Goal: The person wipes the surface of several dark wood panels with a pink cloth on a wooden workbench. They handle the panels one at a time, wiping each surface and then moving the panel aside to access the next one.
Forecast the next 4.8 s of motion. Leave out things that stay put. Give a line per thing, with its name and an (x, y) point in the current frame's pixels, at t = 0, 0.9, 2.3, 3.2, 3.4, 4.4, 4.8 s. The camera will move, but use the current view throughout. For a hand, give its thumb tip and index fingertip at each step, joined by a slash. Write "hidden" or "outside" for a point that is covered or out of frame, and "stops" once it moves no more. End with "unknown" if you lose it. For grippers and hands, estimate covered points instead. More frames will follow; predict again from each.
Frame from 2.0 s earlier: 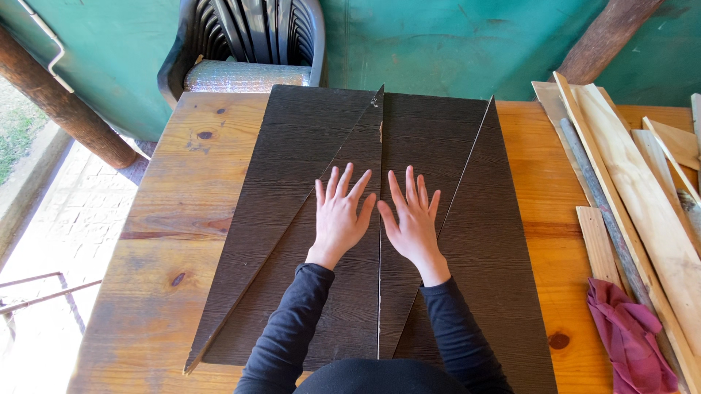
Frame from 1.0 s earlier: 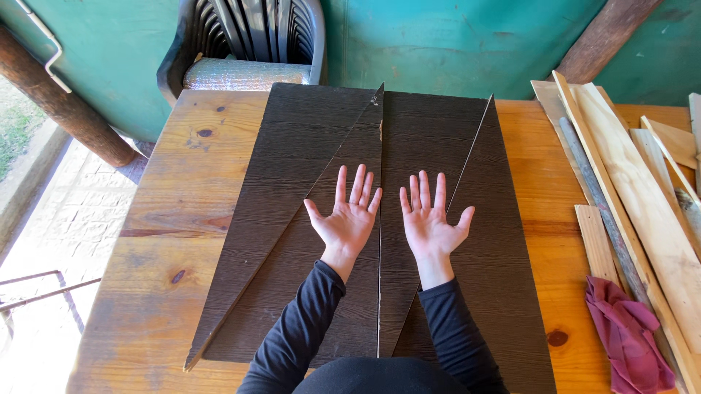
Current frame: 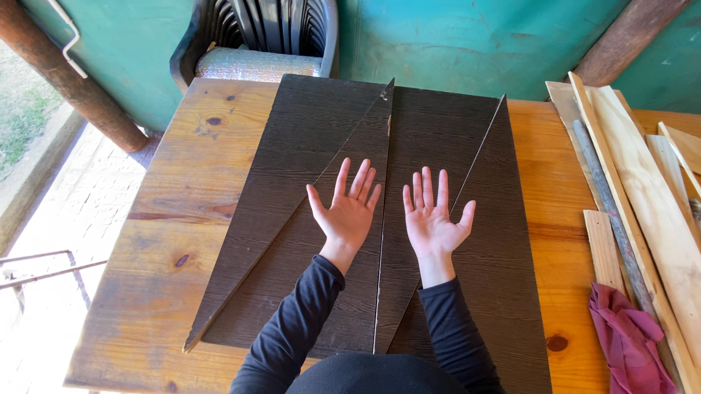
dark triangular wood panel: (298, 156) (298, 156) (289, 164) (253, 167) (208, 177) (193, 173) (187, 175)
left hand: (306, 187)/(347, 159) (375, 282)/(375, 262) (247, 223)/(254, 236) (211, 242)/(207, 237) (160, 255)/(156, 248) (123, 242)/(116, 252) (133, 245)/(124, 251)
right hand: (477, 200)/(446, 172) (380, 282)/(380, 260) (321, 218)/(324, 215) (259, 147)/(274, 154) (217, 147)/(244, 155) (220, 161)/(237, 182) (210, 166)/(222, 189)

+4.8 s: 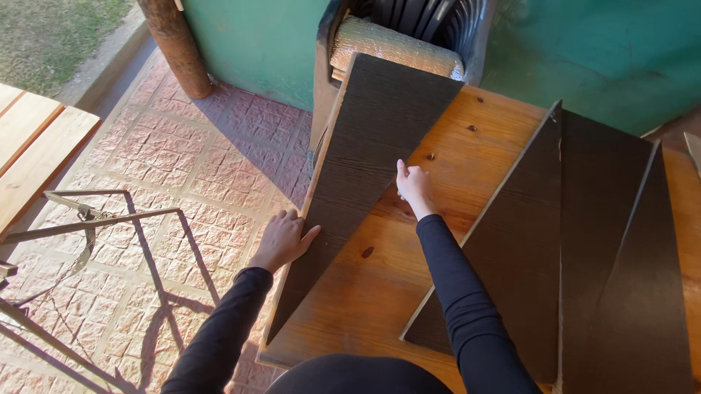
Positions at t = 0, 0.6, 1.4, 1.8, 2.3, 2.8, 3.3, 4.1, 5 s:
dark triangular wood panel: (513, 257) (513, 257) (519, 283) (514, 278) (515, 274) (522, 268) (452, 266) (410, 260) (407, 247)
left hand: (320, 229)/(299, 230) (412, 278)/(395, 250) (473, 278)/(435, 278) (492, 254)/(464, 251) (512, 243)/(503, 225) (493, 260)/(485, 242) (420, 250)/(420, 235) (325, 201)/(316, 174) (326, 204)/(317, 178)
right hand: (398, 160)/(397, 184) (479, 193)/(462, 215) (574, 238)/(557, 243) (575, 233)/(563, 237) (574, 232)/(562, 237) (578, 231)/(563, 232) (502, 232)/(512, 218) (468, 222)/(480, 212) (456, 206)/(464, 202)

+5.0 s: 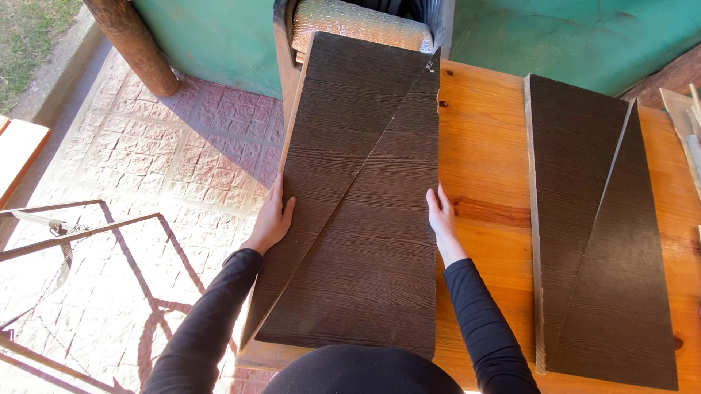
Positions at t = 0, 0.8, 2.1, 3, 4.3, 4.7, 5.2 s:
dark triangular wood panel: (331, 142) (330, 145) (357, 151) (357, 151) hidden hidden hidden
dark triangular wood panel: (381, 235) (377, 241) (360, 253) stops
dark triangular wood panel: (572, 173) (572, 173) (564, 183) (559, 181) (335, 146) (312, 143) (319, 148)
left hand: (294, 199)/(281, 173) (293, 200)/(282, 173) (534, 227)/(512, 224) (560, 212)/(529, 217) (302, 205)/(283, 199) (282, 202)/(263, 193) (292, 202)/(271, 187)
right hand: (429, 188)/(439, 183) (426, 190)/(435, 188) (532, 276)/(573, 227) (628, 179)/(589, 187) (362, 143)/(373, 143) (334, 139)/(346, 141) (342, 143)/(354, 155)

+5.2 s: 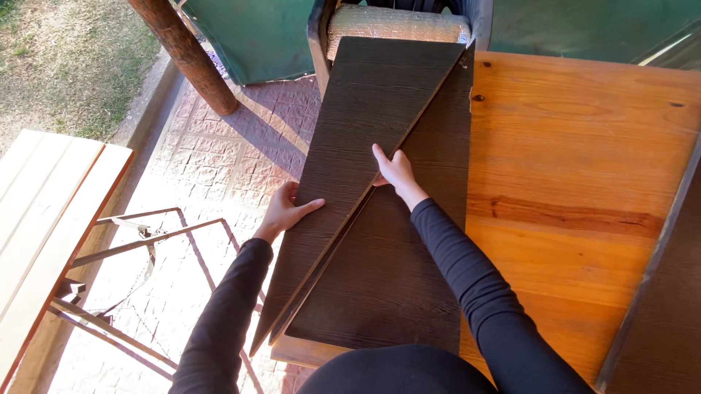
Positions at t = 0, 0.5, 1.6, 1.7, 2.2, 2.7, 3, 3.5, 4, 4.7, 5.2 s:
dark triangular wood panel: (356, 151) (362, 151) (362, 130) stops
dark triangular wood panel: (670, 317) (670, 317) (670, 317) (670, 317) (670, 317) outside outside outside (694, 291) (496, 253) (421, 245)
left hand: (326, 204)/(308, 190) (335, 209)/(306, 201) (491, 193)/(470, 175) (530, 213)/(509, 194) (680, 251)/(638, 240) outside/(648, 240) outside/(648, 241) outside/(656, 254) (670, 238)/(634, 240) (472, 190)/(449, 195) (399, 192)/(384, 196)
right hand: (376, 144)/(390, 156) (380, 154)/(396, 172) (586, 169)/(571, 175) (630, 183)/(608, 194) outside outside outside outside outside (552, 209)/(559, 203) (472, 215)/(485, 212)

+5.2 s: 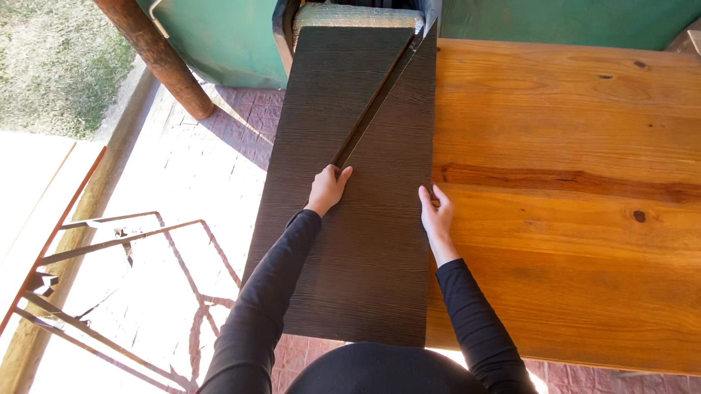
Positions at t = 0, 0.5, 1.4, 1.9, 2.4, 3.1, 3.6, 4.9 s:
dark triangular wood panel: (318, 129) (318, 129) (317, 132) (318, 129) (317, 130) (318, 127) (318, 124) (418, 121)
left hand: (351, 169)/(340, 175) (351, 176)/(340, 175) (286, 161)/(275, 165) (285, 163)/(277, 165) (285, 164)/(276, 165) (286, 161)/(277, 163) (286, 164)/(275, 161) (581, 253)/(587, 234)
right hand: (419, 186)/(433, 184) (417, 185)/(431, 184) (414, 178)/(426, 170) (417, 178)/(429, 163) (417, 177)/(429, 159) (413, 175)/(417, 156) (410, 179)/(423, 161) (607, 262)/(604, 244)

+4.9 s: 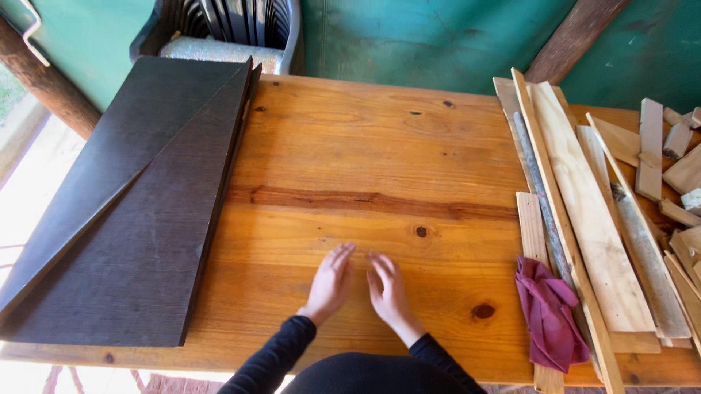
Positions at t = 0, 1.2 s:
left hand: (350, 265)/(355, 247) (294, 199)/(342, 173)
right hand: (370, 272)/(366, 256) (443, 205)/(405, 177)

